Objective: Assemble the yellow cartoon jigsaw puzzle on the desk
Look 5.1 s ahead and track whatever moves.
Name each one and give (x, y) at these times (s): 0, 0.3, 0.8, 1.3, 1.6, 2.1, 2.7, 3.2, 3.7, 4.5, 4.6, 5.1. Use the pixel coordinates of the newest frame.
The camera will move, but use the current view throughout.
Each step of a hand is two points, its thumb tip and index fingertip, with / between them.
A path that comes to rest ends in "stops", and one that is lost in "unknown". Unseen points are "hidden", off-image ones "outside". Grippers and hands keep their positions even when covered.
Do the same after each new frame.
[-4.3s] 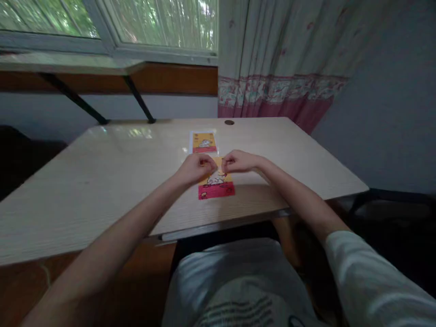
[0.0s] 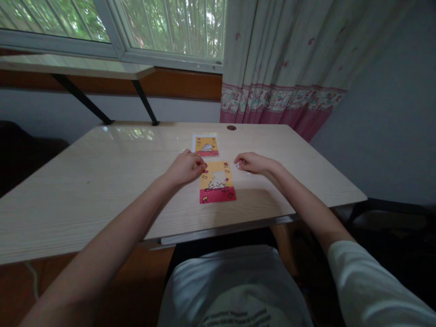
white puzzle piece with black lines: (248, 173) (248, 173) (248, 173) (249, 172) (248, 173) (244, 172) (223, 178) stops
left hand: (205, 167)/(204, 169) (206, 167)/(204, 169) (205, 167)/(204, 168) (206, 167)/(204, 169) (206, 167)/(204, 169) (208, 183)/(209, 162) (207, 189)/(208, 162) stops
right hand: (240, 168)/(235, 164) (240, 169)/(237, 168) (242, 161)/(241, 162) (252, 175)/(249, 170) (251, 178)/(246, 173) (247, 177)/(244, 174) (223, 181)/(224, 178) (225, 174)/(224, 174) (228, 177)/(226, 178) (251, 159)/(250, 161) (262, 160)/(262, 161) (266, 170)/(267, 168)

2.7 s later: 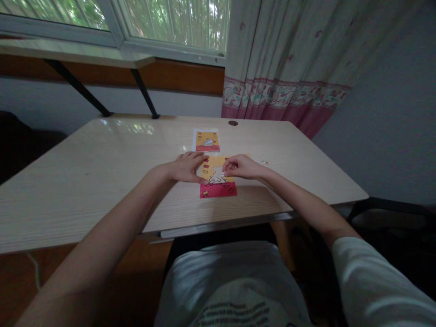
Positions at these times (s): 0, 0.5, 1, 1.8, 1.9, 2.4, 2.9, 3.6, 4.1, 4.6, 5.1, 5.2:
yellow and white puzzle piece: hidden hidden hidden hidden (265, 162) (267, 163) (250, 158) (219, 171) (217, 171) (217, 172) (223, 163) (230, 157)
left hand: (207, 183)/(208, 157) (208, 183)/(209, 157) (208, 183)/(208, 157) (208, 183)/(208, 157) (208, 183)/(208, 157) (208, 183)/(209, 157) (208, 178)/(209, 157) (210, 173)/(209, 158) (211, 174)/(212, 160) (215, 175)/(215, 160) (212, 172)/(213, 160) (212, 172)/(213, 160)
right hand: (224, 176)/(224, 173) (226, 169)/(225, 169) (229, 172)/(227, 173) (253, 155)/(251, 157) (263, 156)/(263, 157) (267, 167)/(268, 164) (253, 160)/(255, 158) (220, 174)/(220, 173) (222, 174)/(219, 174) (221, 175)/(218, 174) (227, 164)/(227, 163) (233, 159)/(233, 157)

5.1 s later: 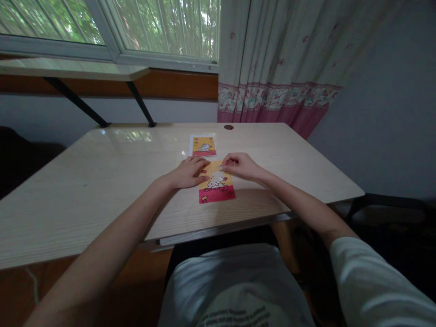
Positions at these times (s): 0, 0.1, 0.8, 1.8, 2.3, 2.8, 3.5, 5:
white puzzle piece with red mark: (237, 166) (237, 166) (237, 166) (238, 166) (240, 165) (223, 167) (214, 172) (236, 167)
yellow and white puzzle piece: (220, 168) (227, 161) (241, 172) stops
left hand: (209, 177)/(210, 165) (210, 177)/(210, 165) (209, 178)/(210, 164) (209, 178)/(210, 165) (209, 178)/(210, 165) (212, 169)/(213, 171) (209, 173)/(212, 175) (206, 171)/(207, 174)
right hand: (223, 168)/(224, 167) (230, 163)/(230, 161) (240, 167)/(238, 164) (240, 169)/(237, 165) (242, 169)/(239, 167) (224, 166)/(222, 163) (217, 173)/(214, 170) (239, 165)/(238, 166)

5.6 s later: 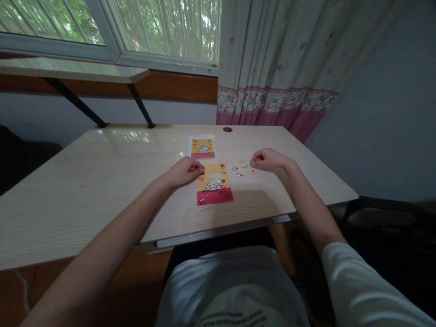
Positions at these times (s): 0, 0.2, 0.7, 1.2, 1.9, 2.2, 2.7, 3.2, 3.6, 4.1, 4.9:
yellow and white puzzle piece: (240, 175) (240, 175) (239, 176) (216, 178) (214, 179) (213, 179) (224, 160) (252, 168) (245, 174) stops
white puzzle piece with black lines: (243, 166) (243, 166) (243, 166) (243, 166) (243, 166) (243, 166) (243, 166) (243, 166) (243, 166) (244, 167) (215, 171)
left hand: (202, 172)/(202, 175) (202, 172)/(203, 175) (202, 172)/(203, 175) (205, 177)/(205, 167) (205, 177)/(205, 168) (205, 177)/(206, 168) (205, 171)/(206, 172) (201, 171)/(202, 173) (201, 172)/(202, 173) (202, 171)/(203, 173) (212, 172)/(213, 174)
right hand: (255, 166)/(254, 166) (244, 176)/(244, 173) (243, 179)/(240, 176) (217, 181)/(216, 179) (218, 180)/(215, 180) (217, 180)/(213, 179) (227, 162)/(225, 158) (256, 169)/(256, 166) (247, 166)/(248, 166) (246, 170)/(245, 168) (216, 171)/(219, 167)

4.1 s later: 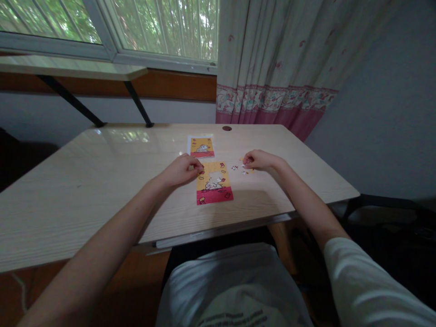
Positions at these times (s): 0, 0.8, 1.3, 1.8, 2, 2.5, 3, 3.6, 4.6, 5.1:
white puzzle piece with black lines: (244, 165) (215, 170) (214, 167) (215, 170) (218, 177) (215, 180) stops
left hand: (201, 170)/(202, 172) (212, 171)/(212, 173) (205, 168)/(208, 172) (204, 168)/(205, 170) (202, 170)/(203, 163) (209, 179)/(208, 164) (210, 181)/(208, 164) (209, 180)/(208, 164) (202, 172)/(201, 163) (202, 172)/(201, 163)
right hand: (245, 168)/(245, 166) (215, 170)/(219, 166) (220, 168)/(220, 167) (221, 170)/(221, 170) (220, 177)/(220, 178) (220, 180)/(219, 181) (220, 183)/(219, 185) (223, 181)/(219, 183) (249, 177)/(248, 174) (249, 177)/(247, 174)

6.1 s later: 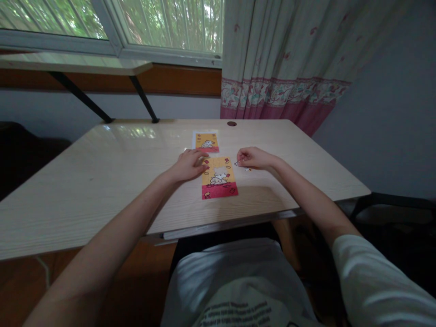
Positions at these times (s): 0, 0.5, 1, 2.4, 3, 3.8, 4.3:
white puzzle piece with red mark: (237, 163) (224, 166) (219, 157) (223, 162) (223, 161) (223, 172) (223, 172)
left hand: (207, 166)/(208, 158) (222, 169)/(221, 170) unknown
right hand: (239, 165)/(238, 163) (224, 165)/(220, 156) (223, 159)/(223, 160) (226, 160)/(227, 162) (225, 166)/(225, 161) (226, 174)/(226, 170) (227, 174)/(224, 171)

